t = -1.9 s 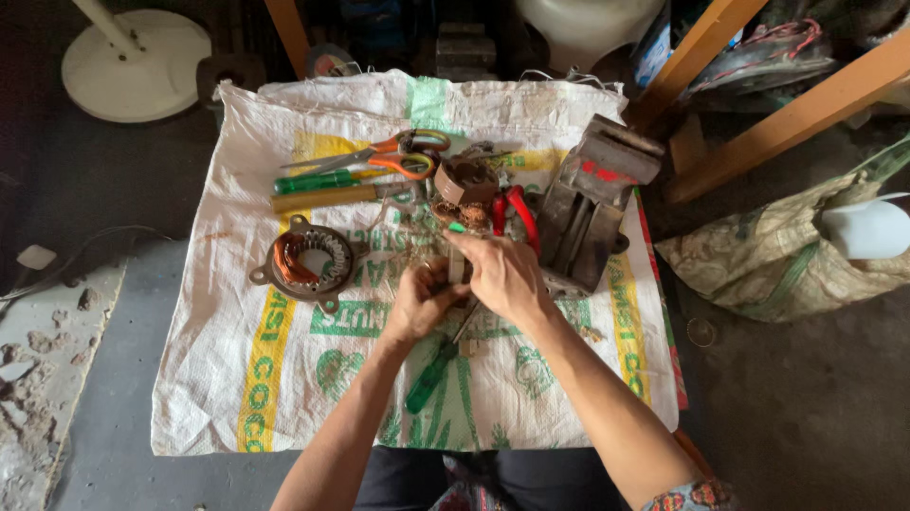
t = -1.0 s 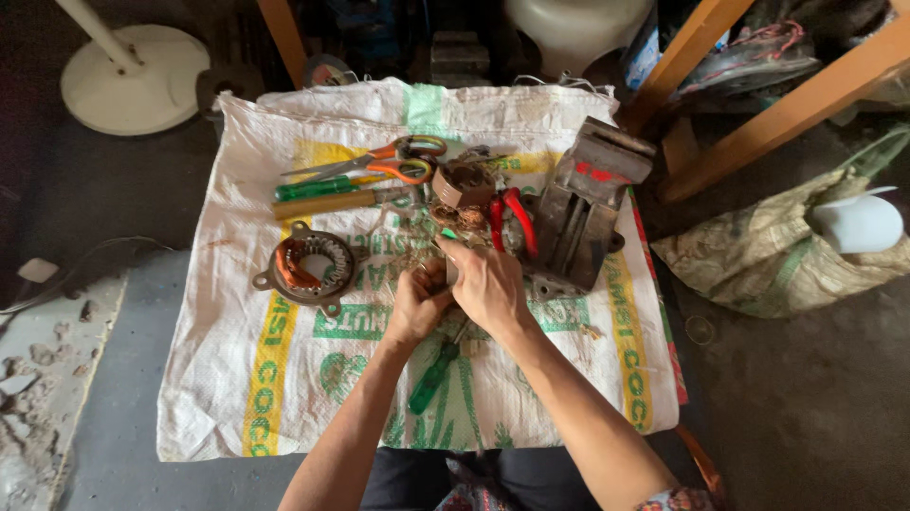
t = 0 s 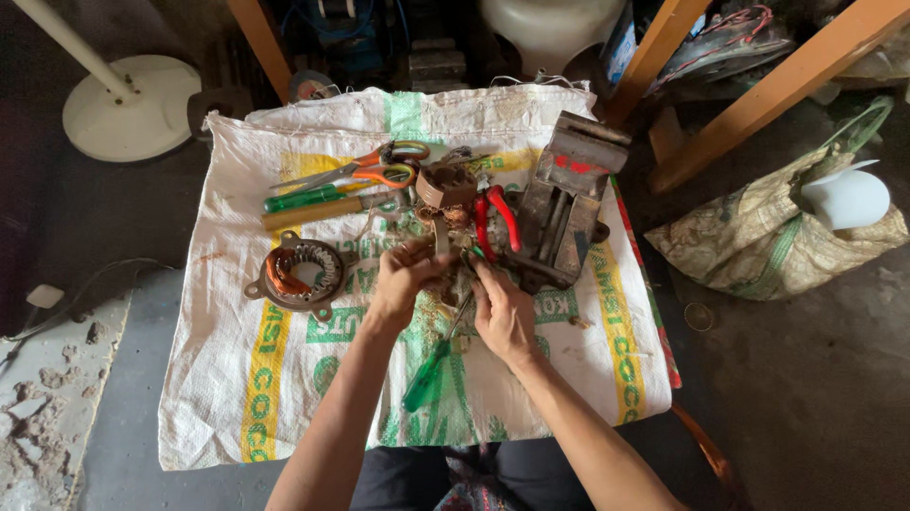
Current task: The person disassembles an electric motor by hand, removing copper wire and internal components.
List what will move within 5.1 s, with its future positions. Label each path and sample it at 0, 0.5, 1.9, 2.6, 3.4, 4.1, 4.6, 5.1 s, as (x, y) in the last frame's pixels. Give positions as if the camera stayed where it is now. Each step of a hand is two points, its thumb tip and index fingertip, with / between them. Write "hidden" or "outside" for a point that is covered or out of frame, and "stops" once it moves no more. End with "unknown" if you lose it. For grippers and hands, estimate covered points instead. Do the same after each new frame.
bare metal stator ring: (442, 247) (427, 274) (432, 277) hidden hidden hidden hidden hidden
green sandpaper piece: (473, 255) (432, 239) (441, 241) (436, 224) (437, 228) (431, 229) (430, 235) (428, 242)
left hand: (439, 256)/(441, 242) (444, 271)/(441, 252) (450, 280)/(449, 266) (446, 283)/(450, 274) (437, 284)/(448, 276) (447, 285)/(448, 285) (439, 275)/(443, 278) (442, 273)/(444, 268)
right hand: (481, 286)/(477, 258) (439, 266)/(434, 243) (459, 286)/(438, 240) (414, 246)/(432, 220) (412, 261)/(435, 222) (410, 261)/(434, 228) (393, 271)/(421, 226) (398, 327)/(431, 251)

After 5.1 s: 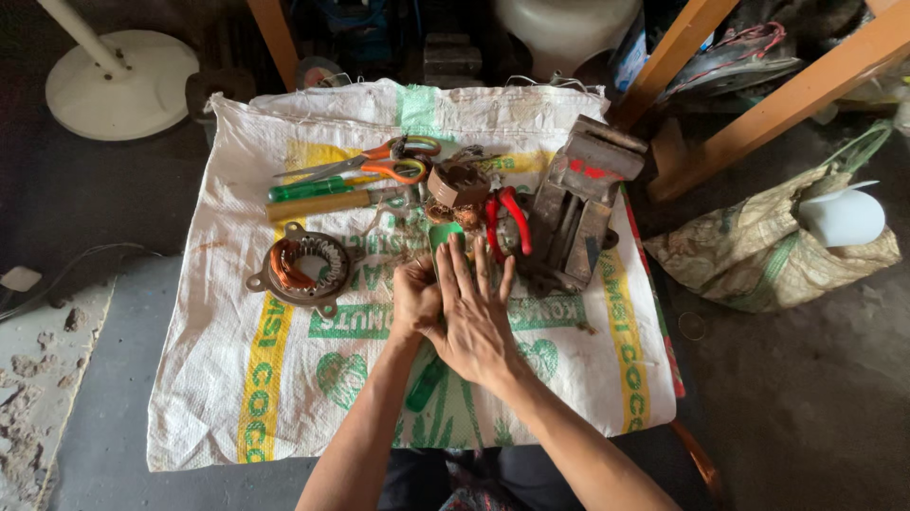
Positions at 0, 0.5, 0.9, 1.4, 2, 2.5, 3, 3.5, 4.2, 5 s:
bare metal stator ring: hidden hidden hidden hidden hidden (453, 259) (446, 257) (453, 257) (432, 262) (452, 251)
green sandpaper piece: (446, 237) (451, 230) (454, 224) (448, 226) (463, 237) (475, 245) (523, 260) (504, 249) (439, 235) (507, 259)
left hand: (453, 269)/(455, 263) (448, 263)/(454, 263) (457, 276)/(458, 264) (455, 269)/(456, 257) (453, 277)/(458, 274) (461, 280)/(466, 264) (452, 273)/(448, 252) (463, 280)/(460, 248) (449, 273)/(453, 264) (474, 275)/(465, 252)
right hand: (412, 321)/(449, 247) (407, 263)/(445, 217) (413, 296)/(453, 227) (410, 315)/(450, 236) (416, 255)/(444, 217) (452, 272)/(474, 244) (512, 280)/(528, 244) (492, 282)/(503, 238) (439, 272)/(437, 241) (510, 269)/(515, 241)

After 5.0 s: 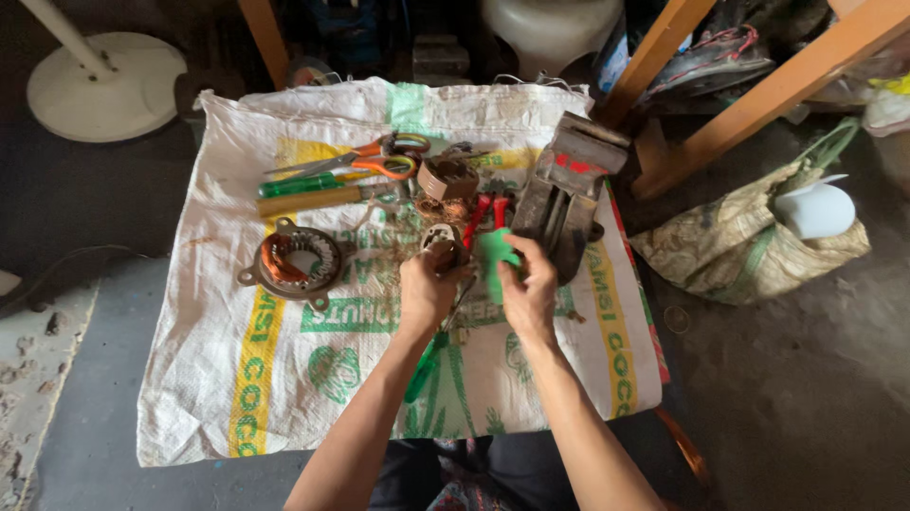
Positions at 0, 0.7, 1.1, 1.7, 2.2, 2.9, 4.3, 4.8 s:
green sandpaper piece: (496, 255) (474, 242) (461, 234) (460, 234) (455, 235) (459, 237) (476, 270) (475, 236)
left hand: (464, 272)/(455, 249) (460, 279)/(405, 192) (458, 267)/(409, 188) (457, 273)/(404, 198) (458, 275)/(407, 198) (458, 279)/(421, 203) (440, 254)/(415, 213) (393, 237)/(439, 221)
right hand: (499, 266)/(504, 238) (467, 255)/(474, 232) (453, 251)/(458, 245) (461, 256)/(462, 246) (469, 257)/(461, 256) (472, 256)/(462, 248) (472, 278)/(481, 258) (464, 249)/(467, 244)

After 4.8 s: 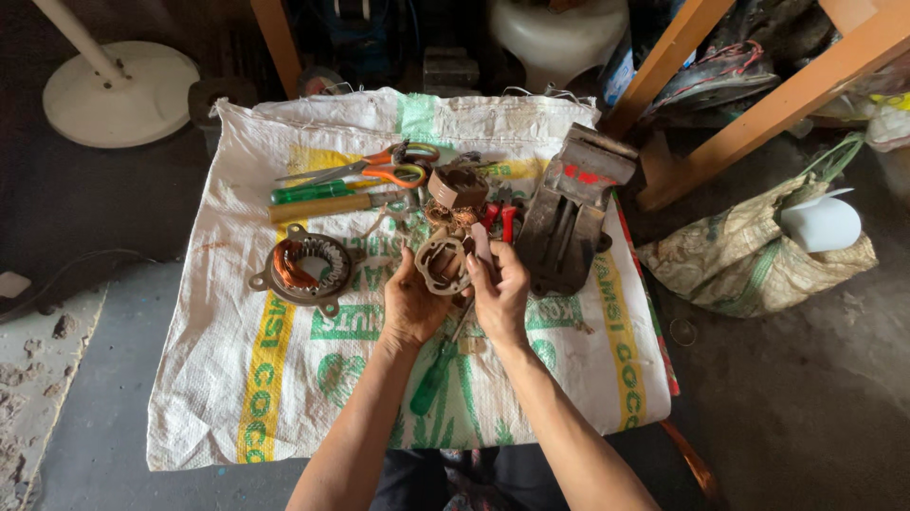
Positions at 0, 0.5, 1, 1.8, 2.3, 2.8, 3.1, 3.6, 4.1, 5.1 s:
bare metal stator ring: (445, 265) (440, 254) (440, 257) (422, 256) (422, 257) (419, 258) (422, 258) (426, 258) (435, 261) hidden
green sandpaper piece: (481, 244) (457, 234) (456, 244) (420, 233) (419, 225) (420, 222) (418, 236) (434, 225) (425, 230) (405, 241)
left hand: (400, 244)/(445, 229) (406, 236)/(438, 219) (403, 238)/(437, 226) (416, 242)/(436, 231) (407, 242)/(427, 232) (408, 246)/(428, 236) (411, 250)/(430, 242) (410, 242)/(431, 234) (400, 238)/(434, 222) (411, 251)/(429, 240)
right hand: (470, 257)/(473, 252) (464, 258)/(460, 244) (464, 275)/(456, 248) (428, 266)/(419, 238) (426, 253)/(419, 226) (431, 258)/(424, 230) (430, 270)/(422, 242) (444, 252)/(436, 224) (479, 278)/(465, 261) (409, 261)/(399, 243)

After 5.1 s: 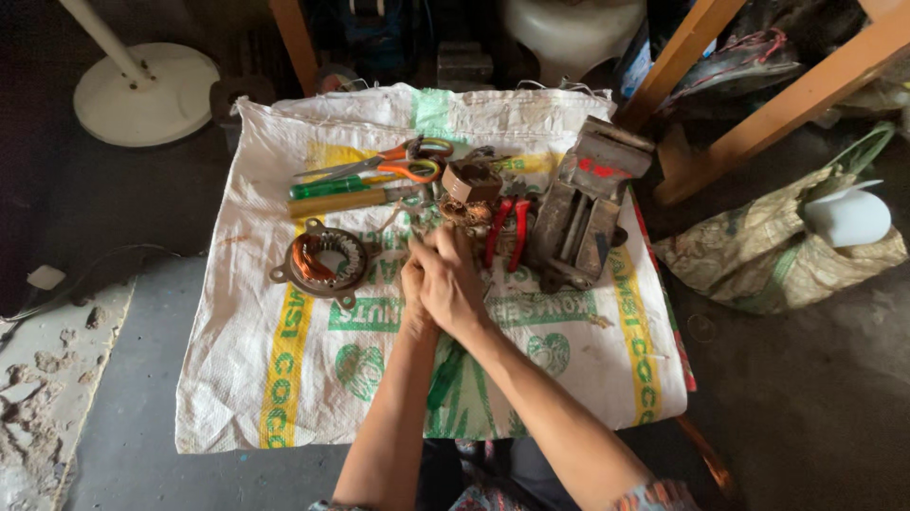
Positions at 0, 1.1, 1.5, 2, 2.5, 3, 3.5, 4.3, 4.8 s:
green sandpaper piece: (421, 234) (444, 268) (435, 220) (425, 237) (459, 215) (441, 215) (448, 213) (450, 221) (436, 226)
right hand: (424, 255)/(414, 237) (459, 293)/(448, 277) (447, 242)/(436, 225) (444, 261)/(433, 245) (476, 240)/(464, 227) (455, 235)/(447, 224) (463, 231)/(455, 221) (467, 245)/(458, 230) (452, 251)/(443, 234)

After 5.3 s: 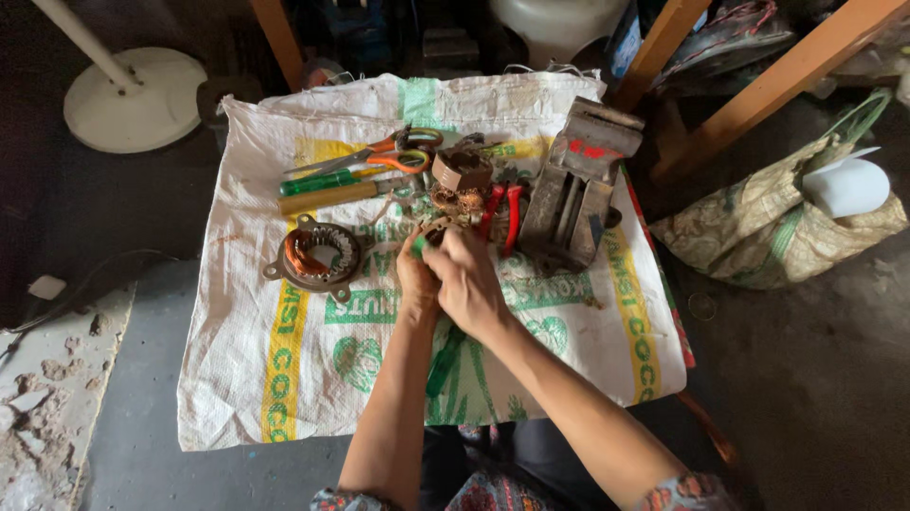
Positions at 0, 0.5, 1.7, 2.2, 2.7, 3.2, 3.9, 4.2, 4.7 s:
green sandpaper piece: (419, 247) (429, 266) (484, 251) (489, 195) (458, 207) (462, 213) (435, 235) hidden hidden
left hand: (415, 233)/(438, 224) (416, 228)/(441, 219) (391, 227)/(446, 200) (405, 224)/(450, 205) (415, 230)/(446, 220) (411, 235)/(440, 223) (413, 243)/(441, 228) (401, 246)/(441, 214) (392, 256)/(428, 217)
right hand: (443, 266)/(430, 254) (451, 281)/(439, 271) (467, 249)/(480, 240) (488, 211)/(488, 199) (453, 228)/(452, 211) (449, 250)/(460, 212) (414, 279)/(451, 220) (399, 262)/(442, 210) (400, 258)/(437, 206)

